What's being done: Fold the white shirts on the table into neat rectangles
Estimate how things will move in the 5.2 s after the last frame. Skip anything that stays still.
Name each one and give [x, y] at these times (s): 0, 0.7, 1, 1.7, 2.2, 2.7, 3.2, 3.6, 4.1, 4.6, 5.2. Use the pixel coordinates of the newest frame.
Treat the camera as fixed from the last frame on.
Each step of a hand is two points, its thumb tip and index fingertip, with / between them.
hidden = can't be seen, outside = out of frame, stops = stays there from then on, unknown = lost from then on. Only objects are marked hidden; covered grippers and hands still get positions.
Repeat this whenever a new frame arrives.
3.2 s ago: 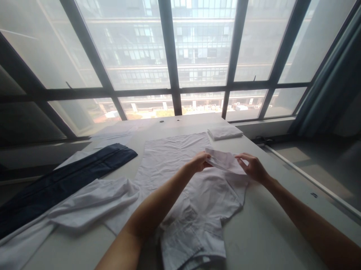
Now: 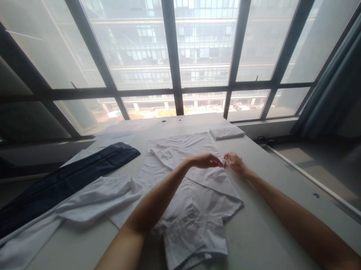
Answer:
left hand: [217, 166]/[222, 168] [238, 232]/[244, 211] [237, 225]/[247, 212] [226, 196]/[226, 197] [238, 192]/[239, 194] [227, 165]/[230, 164] [221, 164]/[222, 164] [221, 165]/[222, 166] [208, 158]/[212, 159] [172, 144]/[180, 144] [185, 149]/[177, 146]
right hand: [227, 158]/[224, 159] [228, 154]/[225, 153] [221, 161]/[220, 156] [222, 160]/[220, 157] [221, 162]/[219, 157] [236, 149]/[227, 149] [229, 151]/[220, 155] [236, 147]/[226, 150] [229, 151]/[220, 155] stops

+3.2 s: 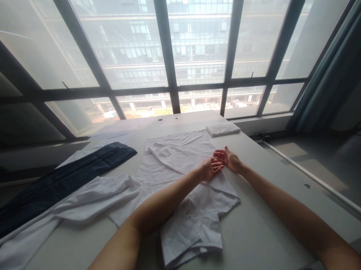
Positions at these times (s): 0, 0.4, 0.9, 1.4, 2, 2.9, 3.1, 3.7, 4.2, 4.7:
left hand: [216, 160]/[218, 160] [217, 161]/[218, 162] [204, 154]/[208, 156] [168, 142]/[176, 142] [182, 146]/[173, 145] [181, 148]/[177, 145] [181, 148]/[177, 145] unknown
right hand: [224, 147]/[216, 151] [231, 143]/[221, 146] [224, 147]/[216, 151] [224, 148]/[216, 151] [223, 149]/[216, 152] [214, 161]/[204, 169] [217, 165]/[208, 174] [229, 146]/[219, 149] [228, 184]/[227, 202] [225, 148]/[214, 150]

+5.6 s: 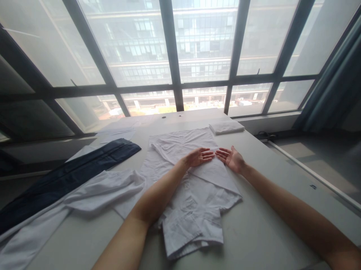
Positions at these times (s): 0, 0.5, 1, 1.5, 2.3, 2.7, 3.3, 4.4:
left hand: [207, 151]/[210, 149] [178, 141]/[183, 137] [179, 142]/[182, 139] [180, 142]/[181, 139] [180, 142]/[181, 139] [180, 142]/[182, 139] [203, 146]/[207, 145] [165, 141]/[165, 137]
right hand: [231, 146]/[220, 146] [232, 146]/[220, 147] [224, 150]/[211, 157] [228, 171]/[214, 178] [227, 147]/[218, 150] stops

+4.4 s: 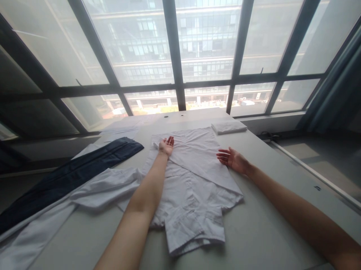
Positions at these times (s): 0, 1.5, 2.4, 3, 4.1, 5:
left hand: [167, 140]/[167, 137] [169, 137]/[168, 133] [209, 166]/[207, 166] [208, 165]/[205, 166] [208, 165]/[205, 165] [210, 164]/[209, 165]
right hand: [228, 148]/[220, 151] [241, 143]/[232, 141] [232, 144]/[220, 144] [228, 146]/[216, 149] [223, 159]/[217, 163] [232, 147]/[226, 145]

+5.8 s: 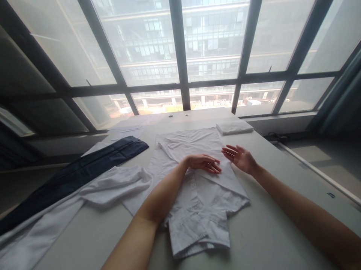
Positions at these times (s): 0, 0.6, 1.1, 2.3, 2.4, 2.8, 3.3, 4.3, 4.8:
left hand: [215, 162]/[221, 164] [185, 140]/[186, 137] [180, 139]/[182, 137] [179, 140]/[182, 137] [179, 140]/[182, 137] [179, 140]/[182, 137] [179, 140]/[182, 138] [180, 140]/[182, 137] [184, 136]/[186, 134]
right hand: [235, 147]/[228, 146] [230, 151]/[223, 150] [234, 149]/[226, 148] [243, 146]/[230, 145] [242, 145]/[227, 147] [230, 157]/[223, 177] [238, 147]/[225, 151] [240, 146]/[231, 145] [243, 146]/[237, 143]

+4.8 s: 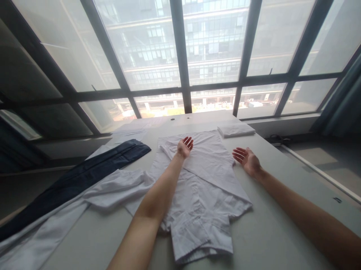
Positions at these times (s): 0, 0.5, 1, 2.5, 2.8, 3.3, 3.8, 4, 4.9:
white long-sleeved shirt: [196, 189] [196, 189] [197, 188] [194, 188] [197, 187] [198, 187] [199, 185] [204, 185] [198, 183]
left hand: [185, 138]/[188, 136] [155, 153]/[154, 151] [123, 182]/[120, 178] [129, 181]/[134, 180] [140, 187]/[144, 185] [153, 211]/[156, 211] [153, 209]/[156, 213] [150, 188]/[154, 187] [152, 173]/[153, 171]
right hand: [246, 148]/[239, 146] [240, 147]/[235, 148] [199, 146]/[198, 148] [193, 116]/[196, 112] [202, 120]/[205, 115] [204, 125]/[204, 121] [210, 129]/[214, 128] [216, 137]/[219, 137] unknown

